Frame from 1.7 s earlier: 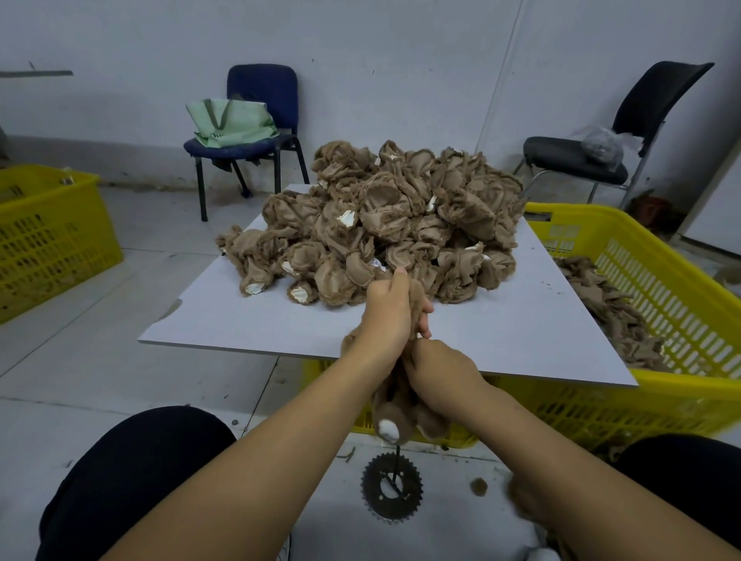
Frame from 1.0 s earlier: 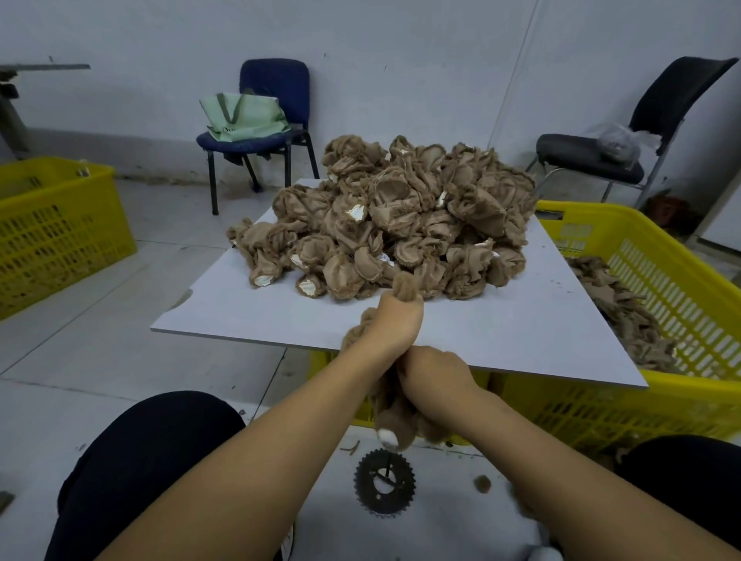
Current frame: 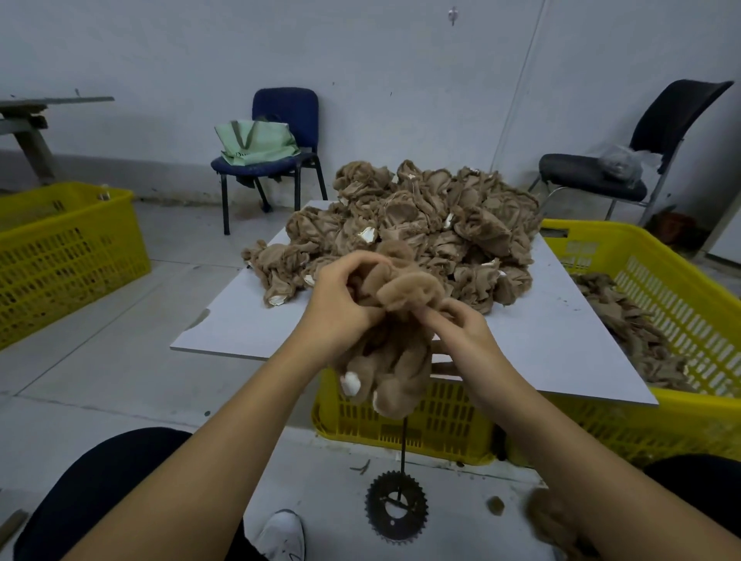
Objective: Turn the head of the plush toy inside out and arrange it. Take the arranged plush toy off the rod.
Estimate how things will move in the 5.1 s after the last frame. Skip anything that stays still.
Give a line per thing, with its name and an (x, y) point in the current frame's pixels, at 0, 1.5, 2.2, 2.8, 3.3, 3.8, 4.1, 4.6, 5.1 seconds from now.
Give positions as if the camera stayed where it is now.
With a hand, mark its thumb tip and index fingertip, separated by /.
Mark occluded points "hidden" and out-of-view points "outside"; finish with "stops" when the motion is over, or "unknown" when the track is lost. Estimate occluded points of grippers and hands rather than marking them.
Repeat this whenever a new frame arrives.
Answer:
brown plush toy with white feet: (391, 330) (430, 321) (416, 272) (610, 430) (581, 446) (549, 463) (527, 475) stops
brown plush toy with white feet: (383, 284) (383, 284) (383, 284) (383, 284) (388, 287) (393, 279) (400, 253) (390, 218) (438, 240)
left hand: (392, 307)/(391, 267) (376, 280)/(388, 285) (377, 259)/(375, 253) (352, 232)/(362, 251) (380, 309)/(393, 280) (386, 257)/(397, 256) (375, 220)/(381, 214) (374, 195)/(382, 181) (381, 245)/(399, 248)
right hand: (412, 302)/(409, 308) (450, 293)/(432, 297) (464, 289)/(418, 287) (361, 385)/(347, 411) (341, 374)/(328, 397) (357, 366)/(342, 385) (365, 338)/(346, 361) (408, 262)/(413, 257) (434, 255)/(448, 219)

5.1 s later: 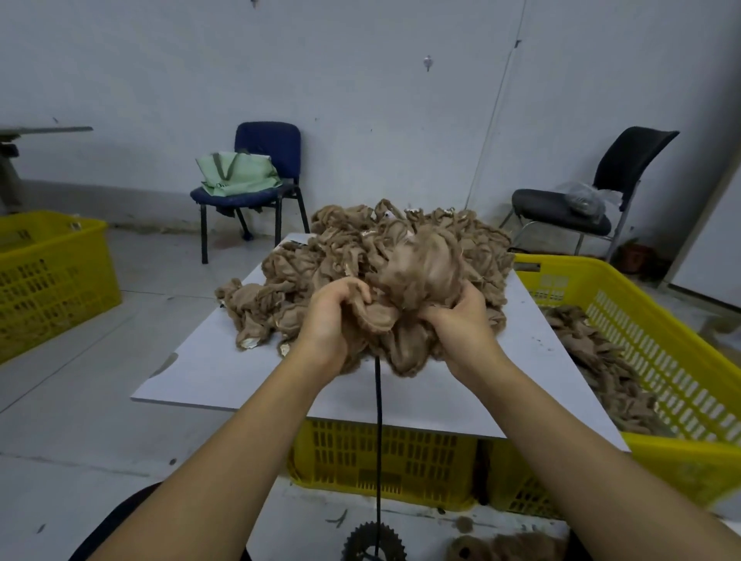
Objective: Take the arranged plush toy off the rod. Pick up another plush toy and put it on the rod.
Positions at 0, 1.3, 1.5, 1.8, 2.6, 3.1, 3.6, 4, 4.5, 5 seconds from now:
brown plush toy with white feet: (408, 295) (352, 248) (364, 262) (374, 258) (394, 292) (370, 298) (372, 315) (385, 320) (375, 323) (380, 332)
left hand: (353, 297)/(370, 302) (366, 301)/(358, 273) (376, 318)/(372, 284) (389, 321)/(373, 283) (384, 341)/(381, 326) (375, 363)/(390, 351) (333, 300)/(335, 290) (382, 341)/(381, 330) (385, 356)/(379, 331) (391, 358)/(388, 320)
right hand: (405, 306)/(418, 271) (385, 309)/(395, 282) (391, 323)/(398, 300) (374, 315)/(374, 297) (391, 312)/(383, 304) (354, 327)/(356, 320) (350, 359)/(357, 340) (355, 370)/(352, 349) (380, 345)/(381, 333) (394, 329)/(376, 324)

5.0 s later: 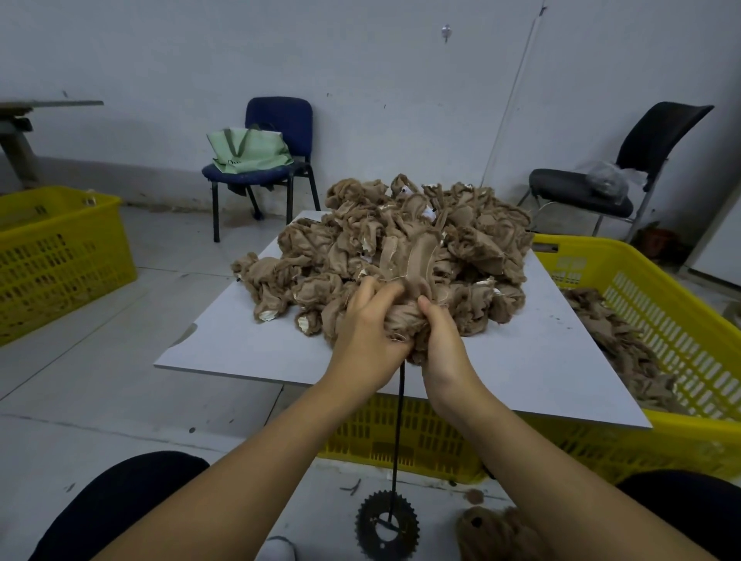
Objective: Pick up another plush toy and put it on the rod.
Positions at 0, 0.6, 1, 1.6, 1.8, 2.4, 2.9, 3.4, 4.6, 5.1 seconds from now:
brown plush toy with white feet: (405, 301) (406, 307) (416, 307) (416, 302) (418, 301) (416, 301) (418, 291) (417, 295) (418, 300) (417, 302)
left hand: (416, 327)/(413, 289) (407, 339)/(394, 303) (402, 340)/(388, 307) (403, 342)/(405, 291) (405, 338)/(424, 279) (408, 333)/(398, 312) (409, 329)/(405, 296) (410, 331)/(409, 292) (390, 327)/(384, 324) (393, 327)/(400, 299)
right hand: (419, 299)/(400, 294) (425, 301)/(405, 294) (431, 318)/(407, 305) (436, 319)/(408, 305) (436, 320)/(403, 311) (421, 304)/(397, 311) (419, 285)/(395, 292) (414, 287)/(399, 299) (402, 318)/(388, 317) (411, 310)/(386, 315)

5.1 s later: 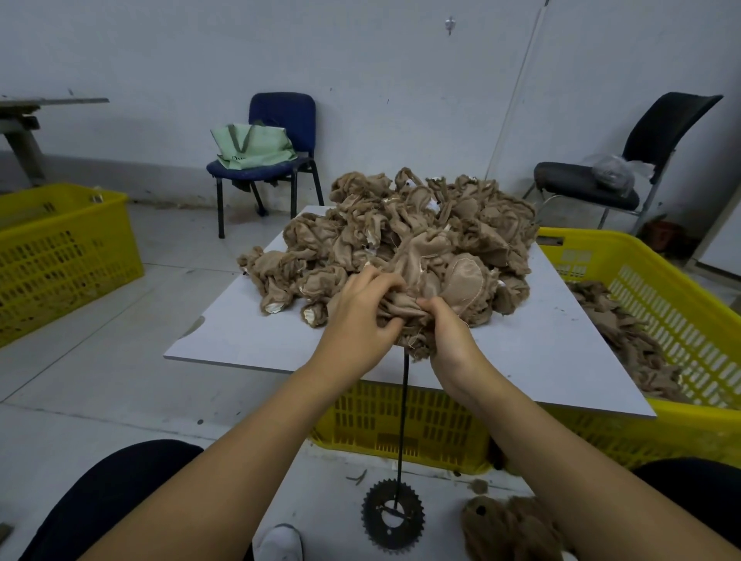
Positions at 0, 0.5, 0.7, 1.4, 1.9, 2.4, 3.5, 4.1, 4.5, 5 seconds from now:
brown plush toy with white feet: (421, 291) (419, 290) (421, 283) (415, 258) (428, 246) (417, 249) (415, 282) (411, 282) (409, 285) (408, 291)
left hand: (397, 316)/(404, 289) (415, 307)/(375, 264) (410, 289)/(403, 281) (406, 252)/(413, 256) (431, 252)/(428, 249) (408, 248)/(404, 248) (405, 326)/(409, 263) (406, 326)/(393, 302) (413, 327)/(399, 288) (417, 322)/(402, 293)
right hand: (415, 300)/(391, 304) (424, 296)/(399, 296) (434, 278)/(403, 283) (413, 244)/(392, 258) (450, 231)/(437, 238) (411, 255)/(414, 247) (410, 288)/(399, 289) (416, 285)/(406, 303) (419, 282)/(403, 285) (423, 292)/(416, 271)

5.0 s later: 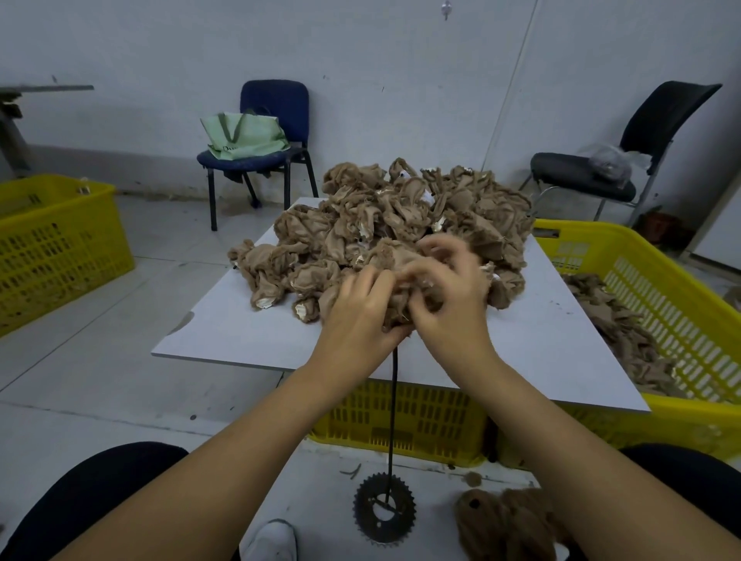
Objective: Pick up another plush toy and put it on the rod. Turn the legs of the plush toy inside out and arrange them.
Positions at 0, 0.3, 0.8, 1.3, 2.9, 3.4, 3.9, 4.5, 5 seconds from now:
brown plush toy with white feet: (399, 287) (393, 301) (394, 319) (389, 331) (396, 358) (397, 344) (379, 271) (408, 269) (374, 269)
left hand: (409, 319)/(394, 289) (399, 324)/(384, 310) (397, 332)/(386, 333) (379, 351)/(381, 336) unknown
right hand: (415, 288)/(408, 267) (397, 302)/(395, 307) (395, 317)/(413, 318) (392, 328)/(399, 318) (371, 367)/(368, 370) (361, 353)/(375, 326) (403, 265)/(390, 263) (426, 262)/(439, 272) (386, 276)/(384, 263)

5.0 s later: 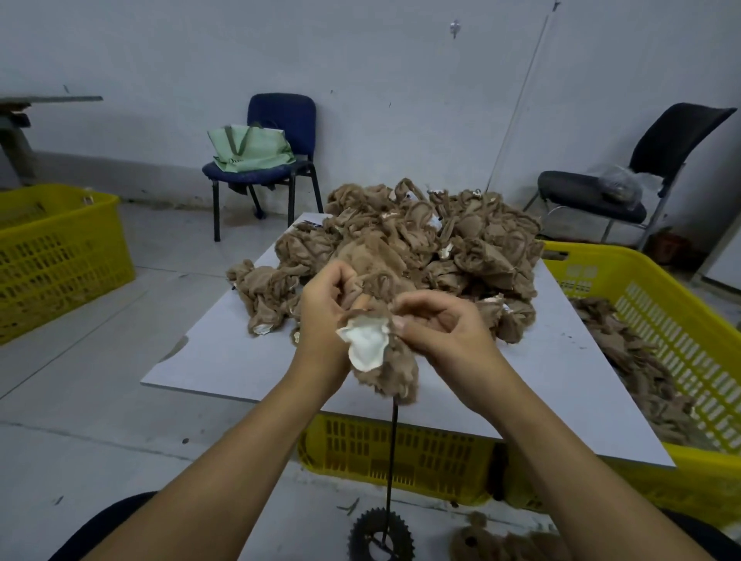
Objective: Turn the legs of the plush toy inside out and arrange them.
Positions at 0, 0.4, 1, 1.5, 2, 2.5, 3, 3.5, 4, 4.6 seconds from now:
brown plush toy with white feet: (380, 312) (407, 296) (390, 293) (452, 274) (395, 255) (411, 269) (419, 250) (415, 257) (408, 256) (394, 267)
left hand: (360, 297)/(358, 296) (416, 312)/(407, 311) (354, 263)/(396, 270) (408, 286)/(421, 289) (406, 283)/(401, 281) (406, 298)/(389, 292) (428, 286)/(407, 303) (375, 303)/(373, 304) (391, 293)/(386, 305) (389, 295)/(383, 301)
right hand: (392, 322)/(390, 307) (424, 308)/(429, 313) (383, 350)/(390, 313) (416, 298)/(439, 323) (433, 279)/(409, 275) (405, 311)/(416, 319) (427, 283)/(437, 293) (405, 296)/(425, 315) (409, 296)/(430, 307) (416, 294)/(408, 277)

